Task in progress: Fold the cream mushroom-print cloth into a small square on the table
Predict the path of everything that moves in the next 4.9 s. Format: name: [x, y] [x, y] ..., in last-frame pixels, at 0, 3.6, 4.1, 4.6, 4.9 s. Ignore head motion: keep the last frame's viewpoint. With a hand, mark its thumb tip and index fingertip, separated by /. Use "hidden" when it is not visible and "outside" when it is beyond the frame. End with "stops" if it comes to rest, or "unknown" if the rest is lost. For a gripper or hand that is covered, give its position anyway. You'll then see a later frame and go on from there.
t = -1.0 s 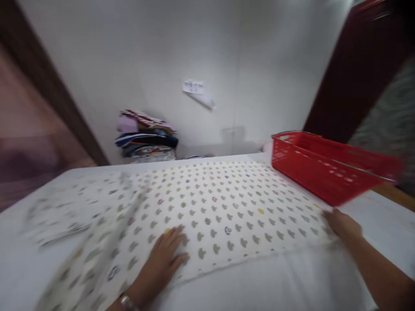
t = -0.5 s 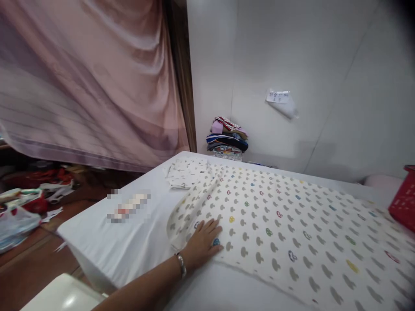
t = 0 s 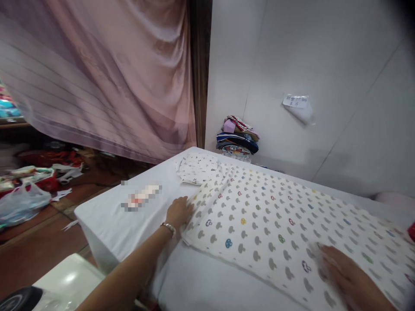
cream mushroom-print cloth: [285, 225] [256, 193] [256, 190] [252, 201] [261, 219]
left hand: [192, 204]/[189, 200] [174, 216]/[173, 226] [172, 223]/[173, 218] [173, 218]/[175, 214] [173, 216]/[175, 213]
right hand: [317, 258]/[310, 247] [211, 170]/[213, 165] [212, 163]/[215, 161] [199, 198]/[200, 189] [189, 264]/[189, 240]

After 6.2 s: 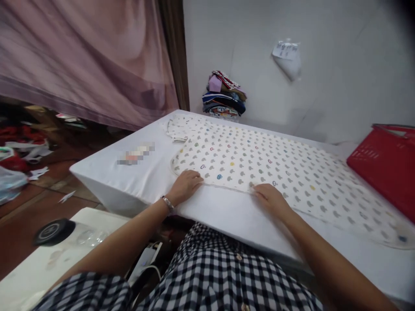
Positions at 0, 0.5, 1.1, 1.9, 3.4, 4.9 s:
cream mushroom-print cloth: [263, 164] [263, 164] [262, 163] [257, 160] [257, 155] [258, 157]
left hand: [201, 184]/[204, 183] [204, 182]/[205, 181] [232, 186]/[231, 189] [235, 186]/[234, 189] [240, 188]/[240, 188] [240, 187]/[240, 187]
right hand: [257, 193]/[251, 190] [263, 196]/[259, 194] [263, 195]/[258, 196] [306, 211]/[299, 206] [368, 234]/[357, 227] [353, 228]/[344, 224]

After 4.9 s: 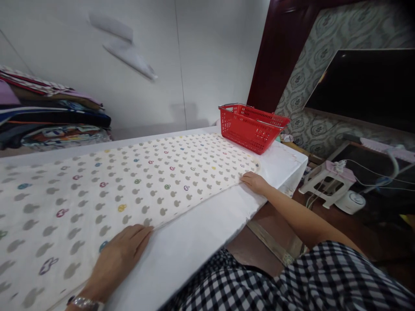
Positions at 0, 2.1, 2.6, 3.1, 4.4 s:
cream mushroom-print cloth: [152, 180] [160, 180] [167, 182] [165, 180] [161, 182]
left hand: [148, 236]/[151, 231] [104, 260]/[112, 253] outside outside outside

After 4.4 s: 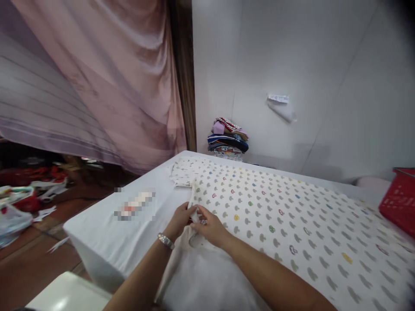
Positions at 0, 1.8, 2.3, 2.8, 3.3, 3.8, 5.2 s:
cream mushroom-print cloth: [279, 220] [267, 212] [279, 208] [364, 246] [371, 241] [365, 242] [363, 233]
left hand: [200, 205]/[197, 207] [197, 179]/[195, 179] unknown
right hand: [193, 225]/[196, 207] [187, 216]/[189, 211] [225, 211]/[224, 203] outside outside outside outside

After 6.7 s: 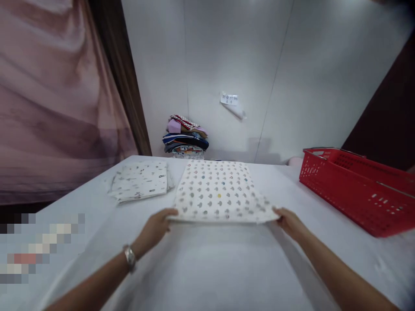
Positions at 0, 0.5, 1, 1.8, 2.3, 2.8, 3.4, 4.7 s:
cream mushroom-print cloth: [219, 192] [222, 207] [223, 208] [221, 208] [220, 206] [221, 206] [221, 205] [221, 210]
left hand: [167, 218]/[177, 211] [155, 260]/[169, 246] [153, 263]/[161, 257] [196, 251]/[200, 248] [201, 246]/[204, 245] [202, 251]/[208, 246] [198, 248]/[204, 249] [206, 262]/[208, 264]
right hand: [274, 205]/[275, 204] [281, 236]/[284, 235] [280, 243]/[286, 229] [276, 242]/[277, 227] [256, 244]/[247, 240] [255, 246]/[247, 242] [256, 245]/[250, 250] [255, 260]/[252, 261]

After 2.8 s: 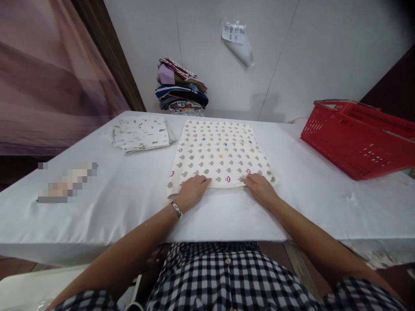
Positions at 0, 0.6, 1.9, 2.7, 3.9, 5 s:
left hand: [205, 186]/[209, 183] [201, 184]/[206, 186] [208, 193]/[210, 194] [219, 192]/[220, 193] [215, 193]/[220, 196] [202, 193]/[202, 196]
right hand: [250, 184]/[242, 181] [250, 182]/[245, 186] [248, 192]/[245, 194] [240, 192]/[237, 194] [230, 191]/[227, 191] [233, 193]/[228, 192]

